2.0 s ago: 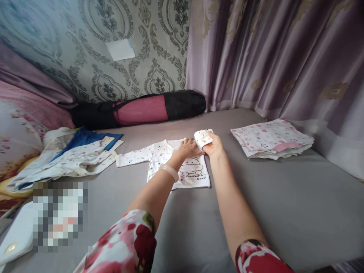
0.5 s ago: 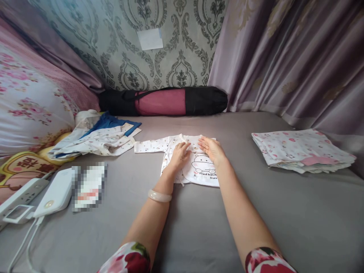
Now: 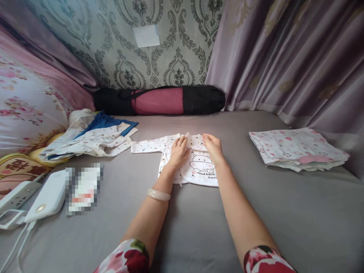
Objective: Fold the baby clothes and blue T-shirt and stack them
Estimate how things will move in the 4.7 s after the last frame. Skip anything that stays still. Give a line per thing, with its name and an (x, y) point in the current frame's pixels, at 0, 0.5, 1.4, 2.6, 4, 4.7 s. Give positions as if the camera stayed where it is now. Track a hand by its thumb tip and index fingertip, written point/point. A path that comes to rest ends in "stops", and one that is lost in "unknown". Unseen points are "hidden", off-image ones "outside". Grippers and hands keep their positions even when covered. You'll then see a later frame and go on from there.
left hand: (188, 149)/(188, 139) (186, 151)/(189, 142) (190, 153)/(190, 145) (181, 147)/(181, 143) (150, 140)/(154, 140) (139, 143)/(141, 142)
right hand: (205, 137)/(202, 135) (189, 149)/(188, 143) (205, 145)/(209, 138) (199, 140)/(203, 136) (176, 145)/(181, 138) (165, 144)/(167, 137)

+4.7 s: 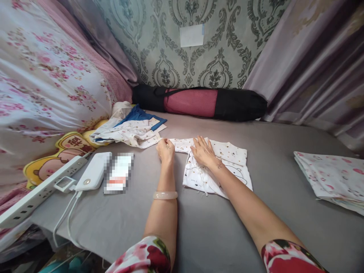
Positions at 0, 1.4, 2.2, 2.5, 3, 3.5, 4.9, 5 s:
left hand: (168, 141)/(169, 140) (164, 135)/(166, 135) (188, 131)/(187, 133) (195, 133)/(195, 135) (211, 141)/(211, 142) (221, 149)/(224, 148) (208, 152)/(208, 146) (208, 152)/(209, 146)
right hand: (192, 147)/(194, 139) (192, 149)/(194, 141) (190, 147)/(191, 142) (213, 142)/(209, 142) (226, 147)/(223, 148) (227, 143)/(222, 146) (212, 156)/(210, 146) (212, 155)/(211, 146)

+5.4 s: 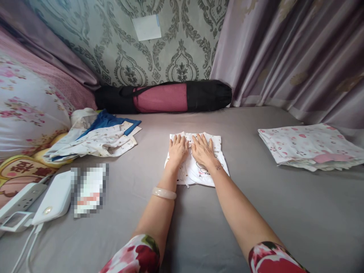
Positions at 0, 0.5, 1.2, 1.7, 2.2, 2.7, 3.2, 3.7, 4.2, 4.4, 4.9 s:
left hand: (187, 142)/(185, 138) (185, 142)/(183, 139) (182, 143)/(181, 138) (171, 158)/(169, 156) (167, 163)/(164, 163) (156, 154)/(154, 157) (183, 145)/(183, 149) (189, 148)/(188, 142) (187, 150)/(186, 143) (174, 156)/(173, 146) (166, 171)/(164, 165)

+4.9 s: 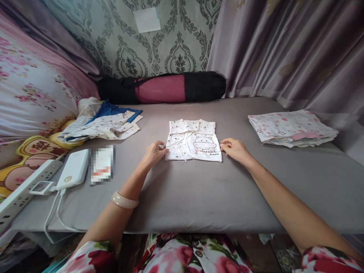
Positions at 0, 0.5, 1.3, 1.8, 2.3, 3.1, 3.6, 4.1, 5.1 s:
white patterned baby shirt: (193, 141) (193, 141) (193, 141) (194, 144) (193, 138) (193, 133) stops
left hand: (168, 150)/(165, 146) (176, 157)/(168, 145) (168, 157)/(173, 153) (169, 160)/(171, 160) (172, 142)/(173, 142) (176, 138)/(178, 133) (177, 138)/(176, 129) (179, 135)/(176, 127) (190, 130)/(191, 127)
right hand: (221, 145)/(220, 145) (214, 157)/(215, 154) (219, 153)/(216, 153) (225, 160)/(220, 161) (220, 142)/(218, 141) (211, 143)/(208, 133) (209, 142)/(208, 132) (207, 140)/(210, 127) (192, 131)/(189, 127)

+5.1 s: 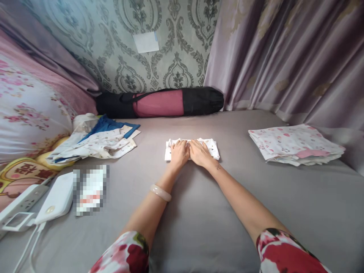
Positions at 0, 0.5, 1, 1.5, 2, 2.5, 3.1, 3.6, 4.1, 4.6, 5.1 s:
left hand: (188, 146)/(189, 143) (187, 147)/(183, 142) (180, 147)/(174, 141) (176, 147)/(170, 141) (181, 147)/(176, 141) (180, 147)/(175, 141) (188, 149)/(185, 142) (187, 148)/(188, 142) (187, 147)/(189, 145) (172, 145)/(175, 142) (168, 142)/(172, 140)
right hand: (191, 148)/(187, 143) (192, 149)/(193, 142) (198, 147)/(203, 140) (207, 146)/(212, 140) (201, 146)/(206, 139) (201, 146)/(206, 139) (194, 148)/(197, 141) (192, 149)/(191, 141) (191, 151)/(189, 143) (179, 149)/(180, 141) (178, 150)/(180, 142)

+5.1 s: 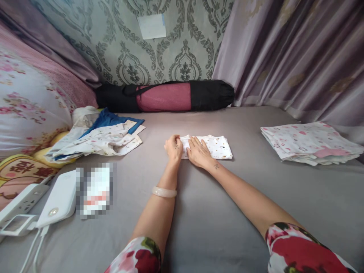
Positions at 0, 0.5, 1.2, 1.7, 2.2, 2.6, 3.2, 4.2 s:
left hand: (177, 139)/(180, 137) (166, 137)/(168, 134) (159, 136)/(160, 133) (165, 135)/(167, 132) (186, 143)/(191, 137) (188, 146)/(192, 141) (198, 146)/(198, 141) (192, 144)/(192, 137)
right hand: (188, 148)/(188, 139) (180, 146)/(183, 138) (172, 147)/(175, 138) (173, 148)/(176, 138) (193, 149)/(192, 139) (193, 149)/(192, 140) (202, 146)/(202, 138) (211, 142)/(213, 135)

